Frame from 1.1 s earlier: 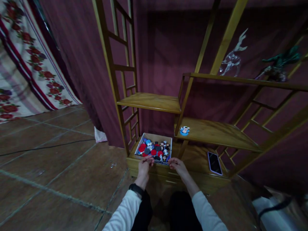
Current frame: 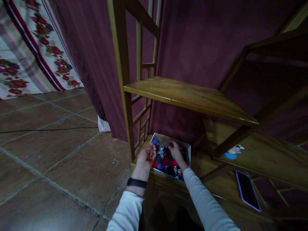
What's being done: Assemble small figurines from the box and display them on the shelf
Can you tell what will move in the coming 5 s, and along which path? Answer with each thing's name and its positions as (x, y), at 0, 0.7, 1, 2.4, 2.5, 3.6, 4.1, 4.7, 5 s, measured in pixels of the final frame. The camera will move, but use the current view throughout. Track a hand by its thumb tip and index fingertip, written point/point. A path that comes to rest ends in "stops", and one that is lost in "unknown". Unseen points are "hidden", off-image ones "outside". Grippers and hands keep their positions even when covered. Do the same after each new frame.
round blue figurine base: (167, 145) (149, 146) (146, 144) (148, 145) (156, 147) (178, 158) stops
small white and blue figurine: hidden hidden hidden (164, 152) (170, 152) (181, 153) (180, 153) stops
left hand: (153, 148)/(152, 144) (150, 147)/(148, 143) (146, 146)/(146, 142) (149, 146)/(149, 142) (155, 149)/(155, 145) (175, 153)/(175, 155) (175, 154)/(174, 156) stops
right hand: (168, 146)/(167, 144) (161, 157)/(158, 154) (160, 160)/(158, 158) (163, 154)/(164, 149) (171, 155)/(172, 150) (183, 156)/(184, 150) (182, 156)/(182, 150) (181, 157)/(181, 151) (180, 157)/(180, 152)

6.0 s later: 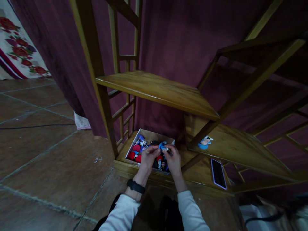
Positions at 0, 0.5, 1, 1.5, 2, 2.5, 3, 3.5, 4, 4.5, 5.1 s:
round blue figurine base: (161, 146) (158, 147) (156, 150) (157, 153) (161, 148) (161, 150) (160, 156) (165, 187) (171, 225) (168, 216) (165, 217)
small white and blue figurine: (165, 149) (162, 149) (160, 149) (156, 148) (162, 150) (161, 147) (160, 151) (165, 178) (171, 214) (174, 221) (168, 209)
left hand: (162, 150)/(160, 148) (159, 151)/(158, 149) (155, 148)/(154, 148) (155, 152)/(154, 150) (161, 153)/(160, 147) (162, 150)/(161, 147) (162, 154)/(159, 153) (164, 183)/(164, 183) (170, 224)/(167, 213) (171, 230)/(166, 205) (165, 214)/(163, 200)
right hand: (165, 151)/(165, 148) (161, 151)/(162, 146) (159, 152)/(159, 146) (162, 150)/(160, 148) (163, 153)/(163, 148) (164, 150)/(162, 146) (163, 154)/(161, 151) (174, 188)/(169, 182) (179, 226)/(173, 211) outside/(173, 212) (170, 219)/(170, 206)

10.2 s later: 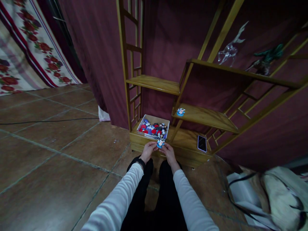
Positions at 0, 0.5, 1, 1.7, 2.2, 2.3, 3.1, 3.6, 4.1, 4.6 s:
left hand: (158, 144)/(157, 144) (160, 145)/(159, 143) (162, 148)/(160, 144) (161, 148)/(159, 145) (161, 147)/(158, 142) (161, 148)/(159, 142) (159, 149)/(159, 142) (159, 150)/(161, 143) (158, 150)/(159, 143) (161, 149)/(158, 143)

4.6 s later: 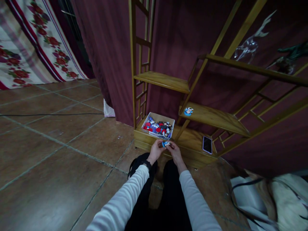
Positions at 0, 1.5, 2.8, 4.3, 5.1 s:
small white and blue figurine: (167, 143) (165, 141) (167, 139) (167, 142) (173, 146)
left hand: (166, 149)/(163, 142) (166, 146)/(165, 142) (165, 144)/(166, 140) (165, 147)/(167, 142) (168, 150)/(172, 145)
right hand: (167, 146)/(168, 141) (169, 146)/(168, 142) (171, 146)/(170, 142) (166, 147)/(166, 142) (173, 151)/(171, 142)

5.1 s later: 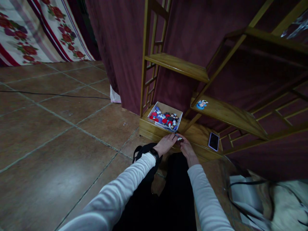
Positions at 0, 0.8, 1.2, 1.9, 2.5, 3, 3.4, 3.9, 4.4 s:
round blue figurine base: hidden (174, 138) (173, 137) (176, 139) (181, 141) (179, 143) (176, 142) stops
small white and blue figurine: (180, 139) (175, 134) (174, 134) (177, 136) (182, 138) (181, 140) (177, 139) stops
left hand: (174, 143)/(179, 139) (176, 142)/(176, 137) (175, 141)/(174, 136) (176, 143)/(177, 138) (181, 142)/(181, 141) (182, 146)/(180, 141) (178, 144)/(176, 140) (177, 140)/(177, 139) (176, 139)/(176, 137)
right hand: (179, 144)/(178, 134) (177, 141)/(177, 136) (177, 141)/(177, 135) (181, 143)/(182, 140) (184, 145)/(184, 142) (184, 146)/(182, 142) (179, 144)/(177, 140) stops

